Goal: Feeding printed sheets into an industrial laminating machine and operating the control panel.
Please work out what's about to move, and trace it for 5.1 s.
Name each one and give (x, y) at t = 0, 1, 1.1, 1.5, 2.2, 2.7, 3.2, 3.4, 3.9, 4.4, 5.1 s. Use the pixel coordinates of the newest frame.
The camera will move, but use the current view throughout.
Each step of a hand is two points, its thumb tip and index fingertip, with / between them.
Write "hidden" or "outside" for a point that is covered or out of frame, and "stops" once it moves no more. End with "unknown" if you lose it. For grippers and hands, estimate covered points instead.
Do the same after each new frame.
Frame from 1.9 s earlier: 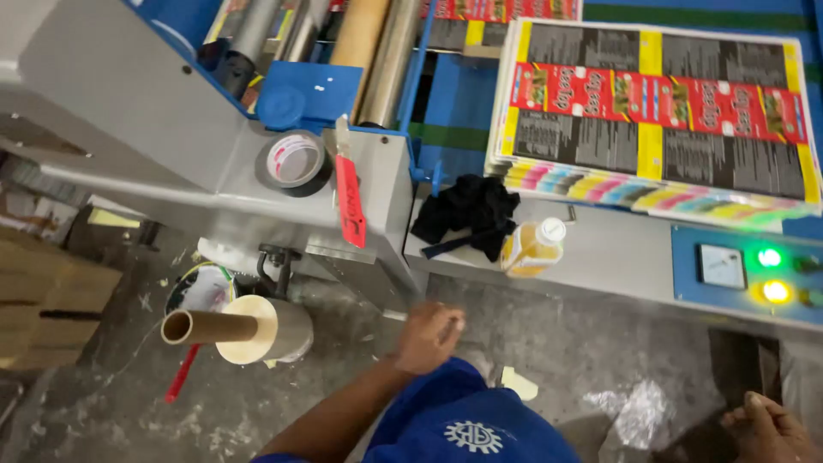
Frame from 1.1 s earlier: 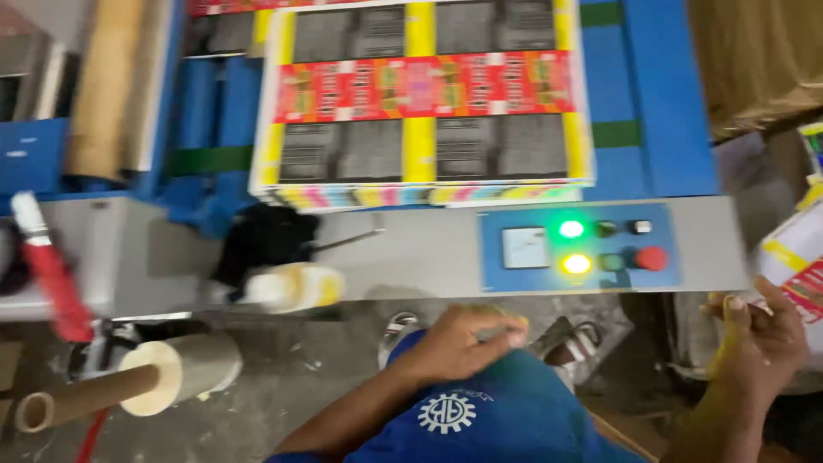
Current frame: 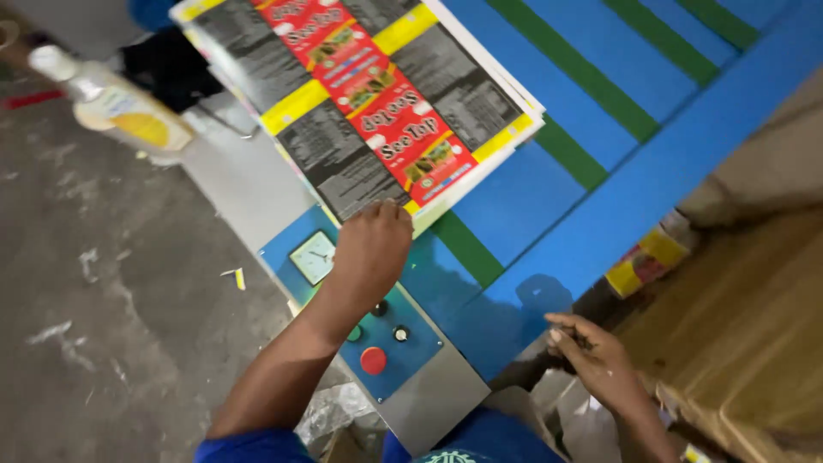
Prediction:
red and black printed sheet: (354, 71) (467, 83) (487, 81) (519, 61) (587, 69) (586, 62) (590, 55) (589, 51) (587, 40) (579, 31) (553, 25)
black control knob with silver cap: (400, 334) (400, 334) (400, 334) (400, 334) (381, 345) (384, 347) (386, 347) (386, 347) (386, 347) (385, 347) (391, 340)
left hand: (395, 232)/(394, 225) (536, 231)/(537, 211) (559, 223)/(547, 205) (440, 323)/(429, 325) (384, 330)/(375, 345) (384, 333)/(377, 349) (387, 335)/(377, 349) (386, 336)/(377, 349) (384, 335)/(376, 349) (385, 336)/(375, 349) (390, 325)/(380, 348)
right hand: (556, 332)/(548, 318) (577, 110)/(569, 113) (591, 104)/(584, 104) (662, 75)/(664, 78) (700, 106)/(697, 107) (689, 102)/(681, 102) (688, 96)/(678, 95) (685, 94)/(676, 93) (677, 85)/(669, 84) (665, 76)/(658, 76) (656, 78)/(647, 80)

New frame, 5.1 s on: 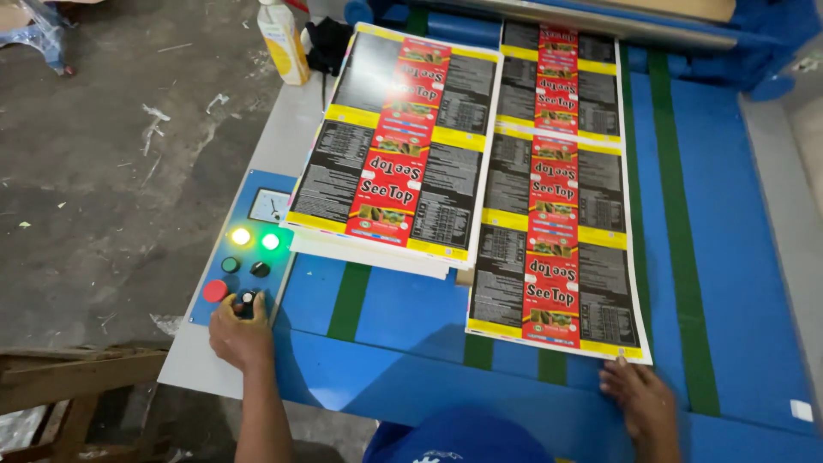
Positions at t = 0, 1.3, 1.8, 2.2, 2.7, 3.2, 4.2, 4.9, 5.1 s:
red and black printed sheet: (553, 229) (538, 176) (538, 176) (538, 176) (538, 176) (551, 149) (546, 128) (544, 113) (544, 106)
left hand: (261, 296)/(235, 300) (259, 288)/(238, 292) (260, 288)/(241, 292) (263, 290)/(242, 292) (368, 262)/(350, 248) (414, 256)/(391, 223) (416, 257)/(398, 213) (407, 243)/(397, 218) (404, 241)/(398, 215)

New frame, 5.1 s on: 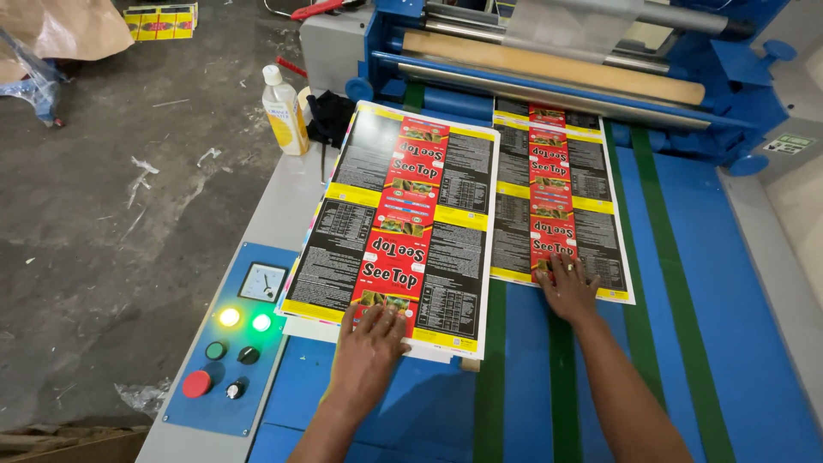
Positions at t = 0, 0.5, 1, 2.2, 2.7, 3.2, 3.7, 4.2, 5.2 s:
red and black printed sheet: (550, 197) (549, 189) (567, 166) stops
red and black printed sheet: (408, 206) (406, 209) (402, 208) (579, 336) (594, 381) (604, 349) (600, 329) (591, 311) (556, 382)
red and black printed sheet: hidden hidden hidden (414, 225) (414, 225) (418, 226) (414, 228) (412, 228) (465, 289)
left hand: (406, 345)/(400, 315) (402, 341)/(399, 321) (390, 329)/(394, 318) (428, 394)/(411, 338) (423, 378)/(420, 355) (422, 374)/(420, 358) (417, 373)/(417, 356) (410, 374)/(416, 357) outside
right hand: (538, 275)/(554, 254) (540, 269)/(556, 247) (535, 313)/(556, 285) outside outside outside/(657, 462) (653, 428)/(647, 419) (648, 397)/(644, 390) outside/(545, 445)

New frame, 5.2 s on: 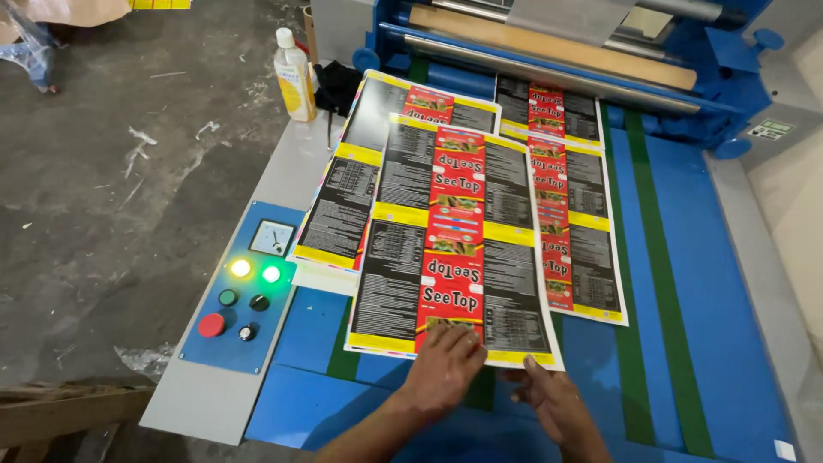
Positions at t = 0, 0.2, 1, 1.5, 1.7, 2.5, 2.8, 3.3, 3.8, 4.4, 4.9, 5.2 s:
red and black printed sheet: (455, 225) (447, 237) (553, 311) (543, 317) (541, 316) (549, 319) (551, 318) (559, 311) (590, 284) (622, 260) (676, 200) (676, 200)
red and black printed sheet: (360, 157) (360, 157) (360, 157) (360, 157) (360, 157) (360, 157) (360, 157) (360, 157) (360, 157) (360, 157) (360, 157) (485, 192)
black control knob with silver cap: (247, 333) (247, 333) (234, 345) (234, 338) (234, 338) (232, 339) (231, 336) (232, 332) (227, 334) (247, 340) stops
left hand: (477, 371)/(482, 349) (451, 379)/(447, 356) (250, 339)/(220, 342) (246, 337)/(225, 334) (245, 336)/(224, 334) (246, 336)/(223, 335) (245, 334)/(223, 333) (245, 329)/(226, 329) (240, 332)/(220, 331) (383, 309)/(373, 285) (411, 305)/(402, 263) (410, 292)/(399, 275)
right hand: (530, 362)/(516, 352) (537, 368)/(530, 359) (639, 446)/(636, 433) outside/(633, 453) outside/(630, 451) outside/(633, 454) outside/(628, 454) (622, 459)/(619, 449) (613, 410)/(608, 404) (603, 353)/(599, 347) (598, 368)/(598, 355) (580, 390)/(573, 376)

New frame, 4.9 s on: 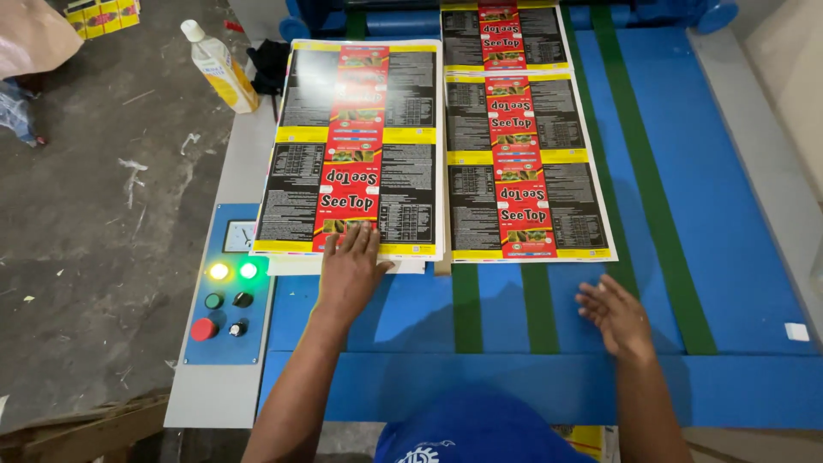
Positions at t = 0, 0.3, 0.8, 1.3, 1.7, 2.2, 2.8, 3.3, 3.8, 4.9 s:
red and black printed sheet: (355, 135) (357, 138) (392, 168) (442, 201) (519, 220) (544, 255) (535, 230) (534, 203) (517, 98) (517, 98)
red and black printed sheet: hidden hidden (303, 157) (303, 157) (303, 157) (365, 144) (382, 153) (382, 153) (386, 161) (533, 237)
red and black printed sheet: hidden hidden hidden hidden hidden hidden hidden hidden (278, 187) (359, 142)
left hand: (392, 266)/(373, 227) (383, 254)/(371, 239) (433, 286)/(439, 272) (468, 320)/(463, 288) (398, 266)/(374, 226) (377, 255)/(365, 234) (376, 247)/(369, 249) (370, 249)/(368, 245) (409, 275)/(415, 259) (378, 270)/(368, 236)
right hand: (601, 288)/(602, 276) (585, 314)/(579, 301) (509, 317)/(502, 298) (552, 318)/(546, 310) (628, 354)/(621, 348) (643, 385)/(638, 372) (622, 344)/(616, 339) (606, 303)/(598, 296) (546, 317)/(541, 302) (634, 375)/(629, 363)

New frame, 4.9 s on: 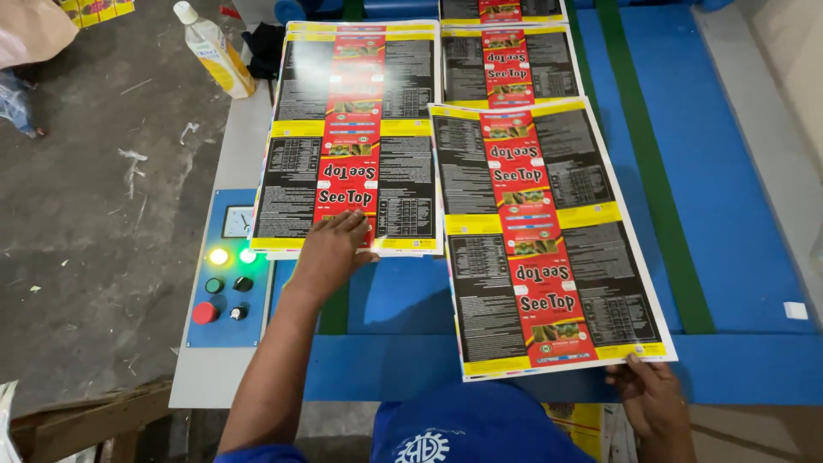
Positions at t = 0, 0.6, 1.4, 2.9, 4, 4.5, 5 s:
red and black printed sheet: (530, 221) (539, 232) (540, 229) (490, 82) stops
red and black printed sheet: (352, 127) (356, 126) (358, 128) (389, 168) (526, 226) (525, 240) (523, 235)
black control knob with silver cap: (239, 313) (239, 313) (239, 313) (239, 313) (227, 311) (223, 305) (224, 304)
left hand: (374, 258)/(364, 223) (368, 229)/(365, 225) (382, 243)/(378, 234) (444, 289)/(444, 274) (239, 304)/(221, 311) (235, 302)/(220, 306) (237, 301)/(216, 306)
right hand: (632, 357)/(627, 346) (636, 367)/(630, 357) (633, 364)/(629, 353) (527, 311)/(523, 293) (633, 358)/(629, 347) (628, 364)/(624, 357) (625, 358)/(622, 352)

